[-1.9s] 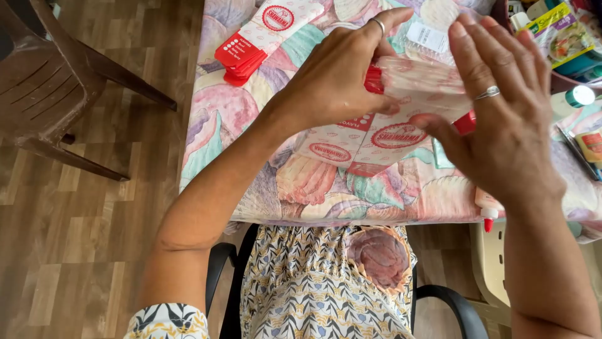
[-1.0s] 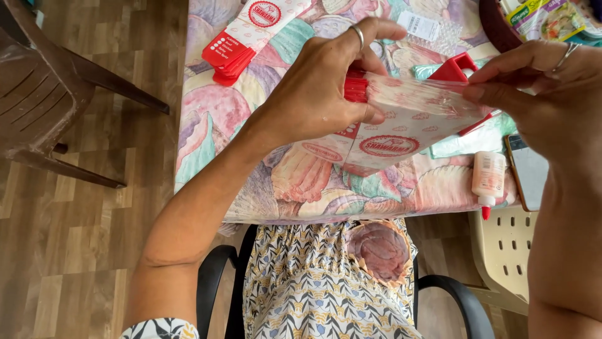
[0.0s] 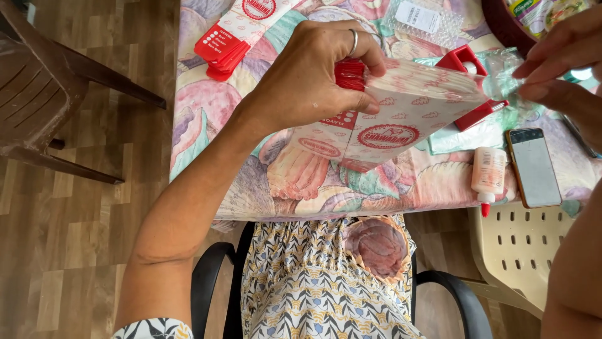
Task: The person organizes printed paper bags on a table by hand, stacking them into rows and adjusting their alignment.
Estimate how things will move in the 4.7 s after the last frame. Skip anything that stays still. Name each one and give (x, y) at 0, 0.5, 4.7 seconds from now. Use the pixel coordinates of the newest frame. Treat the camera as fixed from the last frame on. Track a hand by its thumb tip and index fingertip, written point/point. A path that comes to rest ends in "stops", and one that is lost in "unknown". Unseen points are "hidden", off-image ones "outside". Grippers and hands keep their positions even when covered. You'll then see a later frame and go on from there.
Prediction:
plastic-wrapped stack of red and white shawarma paper bags: (390, 115) (388, 118) (374, 111)
left hand: (383, 113)/(375, 78) (386, 111)/(365, 90) (369, 89)/(354, 50)
right hand: (522, 82)/(526, 79) (485, 124)/(488, 94) unknown

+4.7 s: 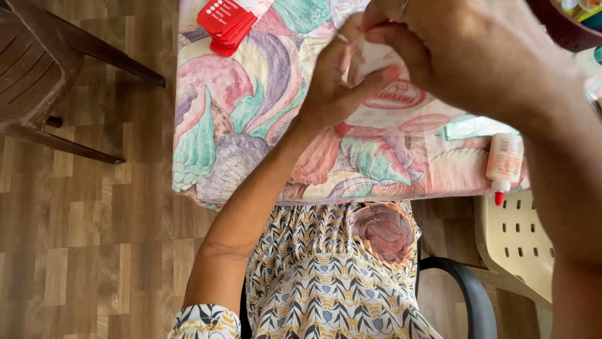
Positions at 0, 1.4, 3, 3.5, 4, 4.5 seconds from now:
plastic-wrapped stack of red and white shawarma paper bags: (400, 94) (448, 67) (432, 64) (390, 87) (390, 88) (396, 92)
left hand: (396, 69)/(383, 24) (380, 29)/(381, 12) (359, 22)/(376, 14) (316, 33)/(370, 14) (370, 35)/(365, 22) (365, 67)/(348, 50)

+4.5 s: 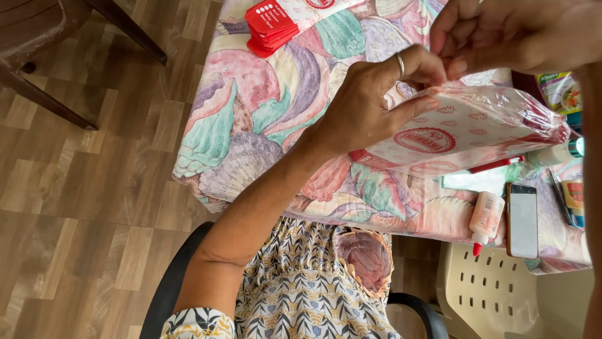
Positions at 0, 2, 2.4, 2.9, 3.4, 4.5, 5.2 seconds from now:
plastic-wrapped stack of red and white shawarma paper bags: (447, 130) (387, 152) (378, 149) (377, 151) (375, 154) (463, 147) (459, 145)
left hand: (438, 102)/(435, 83) (400, 86)/(400, 79) (412, 110)/(420, 97) (410, 113)/(417, 100) (411, 105)/(404, 96) (491, 140)/(588, 114) (441, 144)/(462, 87)
right hand: (452, 73)/(432, 55) (447, 108)/(466, 92) (364, 178)/(376, 145) (359, 177)/(372, 145) (398, 170)/(424, 154) (489, 183)/(472, 175) (488, 124)/(486, 113)

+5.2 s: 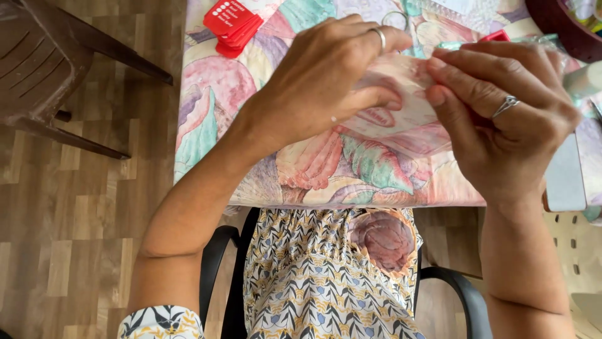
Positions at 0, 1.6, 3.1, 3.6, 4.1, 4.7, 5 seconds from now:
plastic-wrapped stack of red and white shawarma paper bags: (414, 108) (434, 89) hidden hidden (402, 87) (408, 91) (409, 95)
left hand: (401, 111)/(405, 41) (430, 33)/(382, 35) unknown
right hand: (433, 79)/(430, 67) (593, 55)/(592, 65) (528, 119)/(533, 122) (566, 93)/(565, 92) (516, 12)/(529, 11) (452, 1)/(469, 2) (459, 11)/outside

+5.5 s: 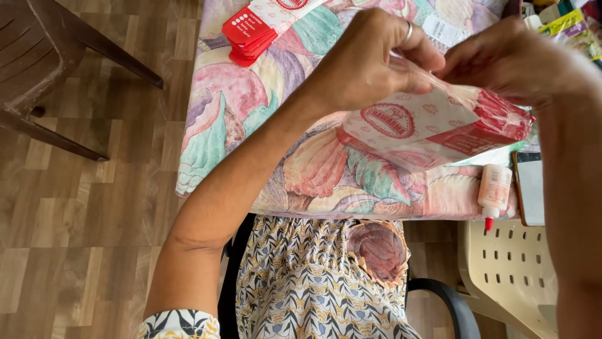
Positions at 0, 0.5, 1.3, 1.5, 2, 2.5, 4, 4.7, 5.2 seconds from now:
plastic-wrapped stack of red and white shawarma paper bags: (428, 121) (437, 115) (468, 114) (466, 114) (465, 113) (463, 115) (457, 118) (435, 119) (434, 125)
left hand: (432, 90)/(441, 66) (434, 62)/(434, 42) (482, 84)/(490, 69) (474, 100)/(493, 63) (469, 98)/(487, 59) (468, 101)/(457, 64) (468, 107)/(492, 66) (467, 141)/(490, 59) (491, 111)/(477, 72)
right hand: (442, 85)/(435, 78) (468, 98)/(488, 76) (523, 113)/(522, 119) (510, 127)/(525, 127) (479, 142)/(498, 144) (519, 139)/(521, 147) (593, 132)/(584, 130) (566, 74)/(545, 72) (570, 80)/(540, 68)

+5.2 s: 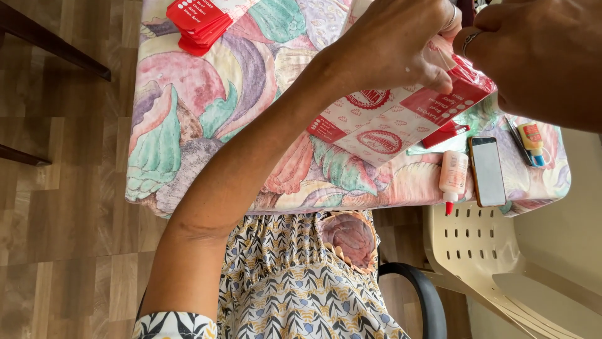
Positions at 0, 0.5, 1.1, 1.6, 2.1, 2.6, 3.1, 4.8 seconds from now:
plastic-wrapped stack of red and white shawarma paper bags: (395, 111) (395, 114) (398, 119) (404, 103) (411, 100) (413, 101) (418, 100) (416, 108)
left hand: (448, 95)/(433, 55) (425, 93)/(427, 79) (424, 110)/(430, 89) (426, 92)/(450, 29) (401, 60)/(378, 43) (398, 62)/(407, 29) (411, 70)/(423, 42) (424, 70)/(422, 52)
right hand: (517, 64)/(491, 52) (479, 68)/(468, 69) (437, 95)/(421, 79) (446, 93)/(480, 44) (503, 84)/(502, 82) (458, 122)/(456, 125) (461, 125)/(459, 124) (483, 135)/(481, 129)

